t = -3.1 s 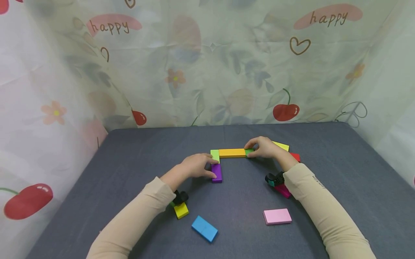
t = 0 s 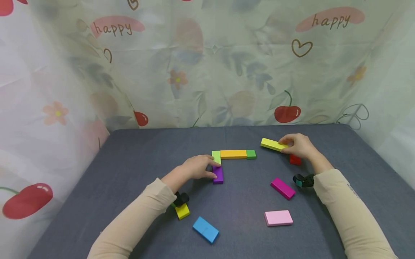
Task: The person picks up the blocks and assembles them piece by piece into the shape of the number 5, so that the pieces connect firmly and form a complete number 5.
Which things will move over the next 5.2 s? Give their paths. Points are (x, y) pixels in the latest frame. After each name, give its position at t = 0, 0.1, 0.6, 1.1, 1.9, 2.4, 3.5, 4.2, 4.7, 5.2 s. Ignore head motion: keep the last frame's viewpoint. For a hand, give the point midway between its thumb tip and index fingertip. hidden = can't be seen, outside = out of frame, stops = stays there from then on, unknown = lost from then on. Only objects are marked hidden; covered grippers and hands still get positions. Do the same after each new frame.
long yellow block: (274, 145) (273, 145) (266, 145) (256, 151) (245, 163) (242, 168) (238, 175) stops
right hand: (277, 146) (276, 146) (270, 147) (261, 152) (250, 163) (247, 167) (243, 173) stops

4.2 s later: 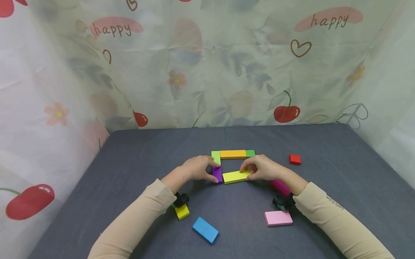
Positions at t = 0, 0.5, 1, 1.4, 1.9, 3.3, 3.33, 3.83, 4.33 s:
right hand: (242, 174) (242, 174) (242, 174) (242, 174) (242, 174) (272, 158) (274, 158) (288, 156) (290, 159)

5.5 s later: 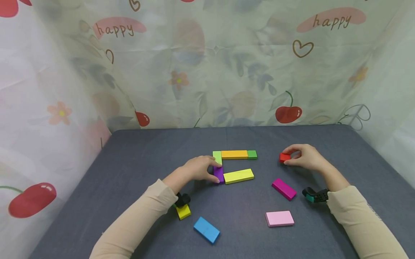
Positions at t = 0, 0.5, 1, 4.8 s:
small red block: (285, 158) (274, 160) (265, 164) (258, 173)
right hand: (281, 158) (271, 160) (262, 164) (263, 170)

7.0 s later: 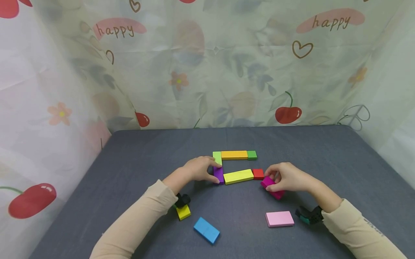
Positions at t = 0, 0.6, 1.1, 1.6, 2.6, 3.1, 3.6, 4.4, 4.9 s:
magenta block: (272, 187) (266, 191) (267, 193) (267, 193) (265, 191) (263, 190) (264, 189) (263, 189) hidden

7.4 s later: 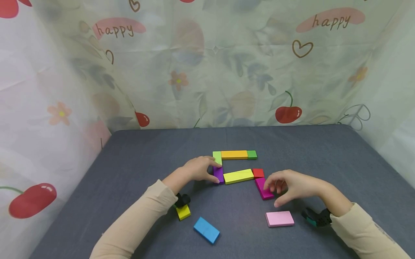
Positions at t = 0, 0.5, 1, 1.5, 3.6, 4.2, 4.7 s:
light pink block: (280, 219) (280, 219) (279, 218) (276, 215) (265, 210) stops
right hand: (268, 195) (274, 211) (275, 218) (271, 215) (264, 206) stops

